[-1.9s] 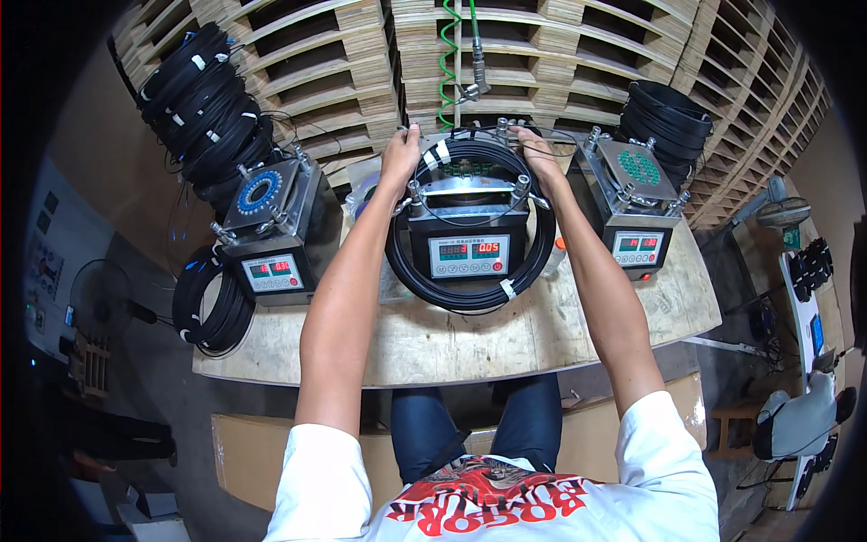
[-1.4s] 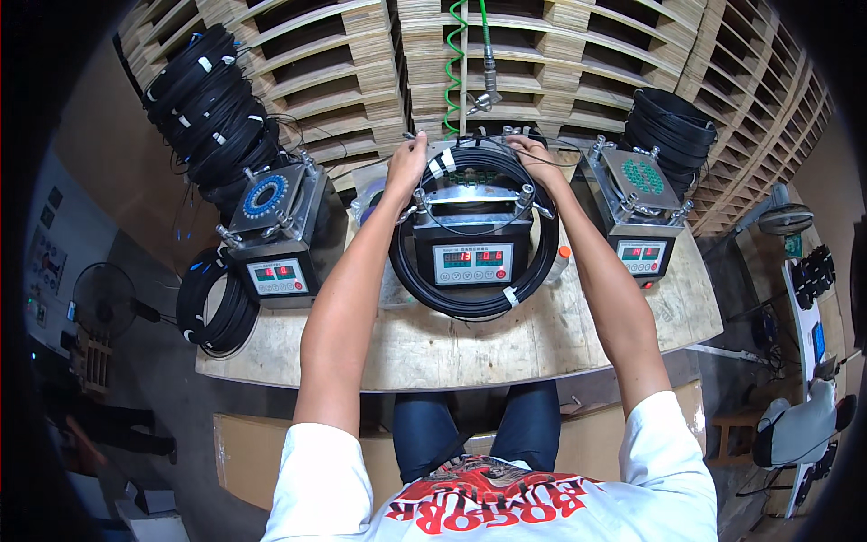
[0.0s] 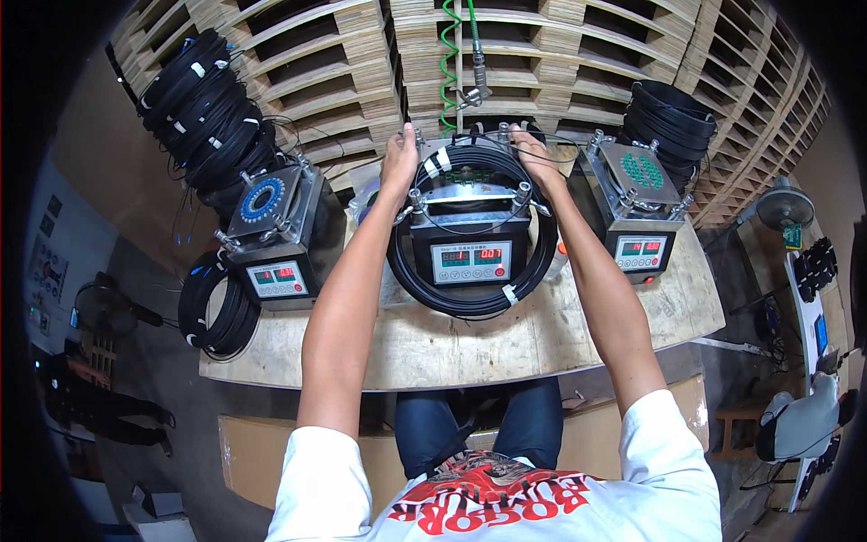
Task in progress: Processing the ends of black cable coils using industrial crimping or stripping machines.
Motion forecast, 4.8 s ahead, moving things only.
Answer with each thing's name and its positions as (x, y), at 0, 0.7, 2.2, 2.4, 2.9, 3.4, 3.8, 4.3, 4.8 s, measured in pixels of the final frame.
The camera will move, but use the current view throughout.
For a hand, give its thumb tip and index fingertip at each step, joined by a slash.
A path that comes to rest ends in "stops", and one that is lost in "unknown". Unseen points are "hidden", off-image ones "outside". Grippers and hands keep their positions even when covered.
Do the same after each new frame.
left hand: (410, 125)/(397, 136) (410, 128)/(388, 133) (411, 126)/(396, 133) (415, 126)/(388, 131) (412, 125)/(386, 131) (420, 131)/(393, 128) (417, 130)/(386, 133) (416, 130)/(393, 134) (424, 138)/(392, 130)

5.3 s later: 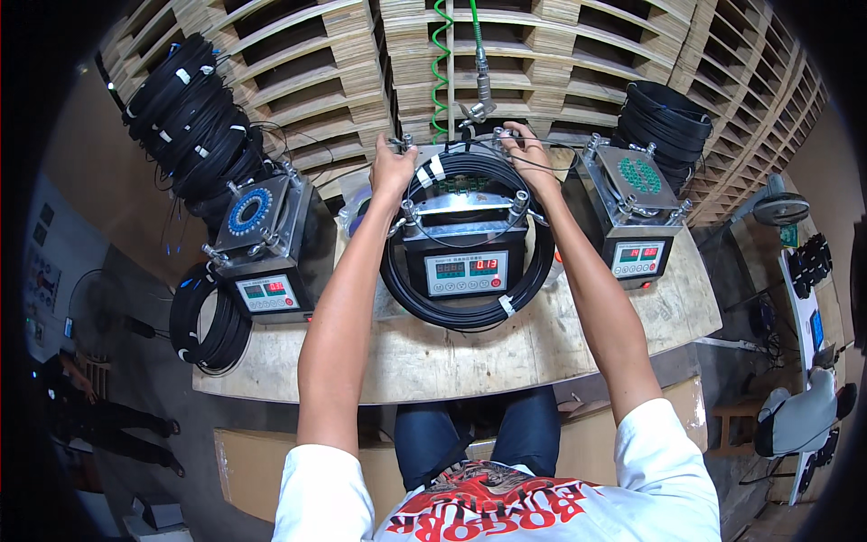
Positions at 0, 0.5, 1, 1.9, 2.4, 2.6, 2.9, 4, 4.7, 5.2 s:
left hand: (414, 148)/(381, 137) (407, 143)/(380, 139) (405, 142)/(381, 137) (408, 140)/(384, 142) (405, 132)/(383, 137) (400, 131)/(385, 140) (389, 132)/(369, 141) stops

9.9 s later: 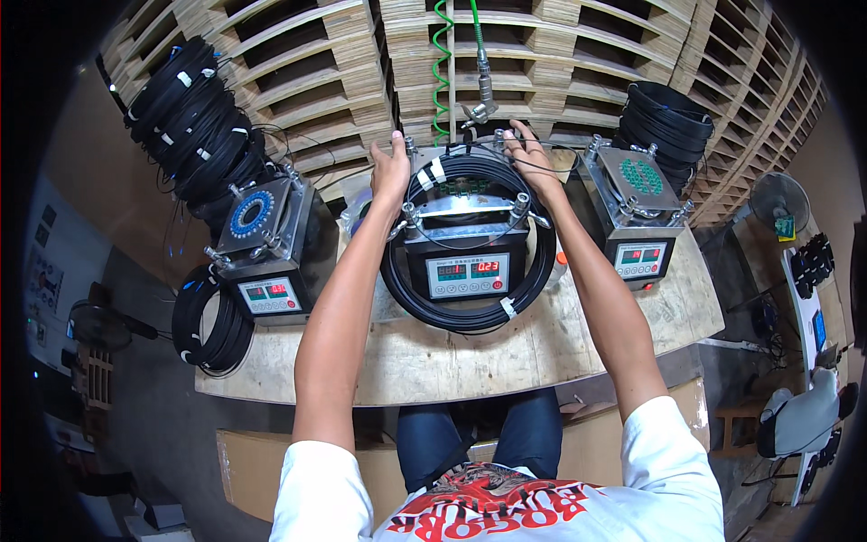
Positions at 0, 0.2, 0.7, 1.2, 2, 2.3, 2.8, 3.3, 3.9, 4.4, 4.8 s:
left hand: (397, 133)/(371, 146) (396, 131)/(366, 144) (390, 132)/(369, 148) (396, 131)/(380, 144) (401, 133)/(381, 142) (403, 133)/(377, 137) (409, 133)/(383, 137) (399, 131)/(384, 137) (387, 130)/(371, 138) (388, 130)/(390, 142) (389, 132)/(394, 141)
right hand: (503, 135)/(508, 122) (506, 131)/(509, 121) (507, 129)/(503, 123) (513, 126)/(513, 123) (514, 130)/(511, 124) (504, 148)/(500, 127) (495, 145)/(495, 131) (506, 129)/(507, 125) (522, 120)/(514, 120) (518, 126)/(511, 120) (520, 127)/(510, 122)

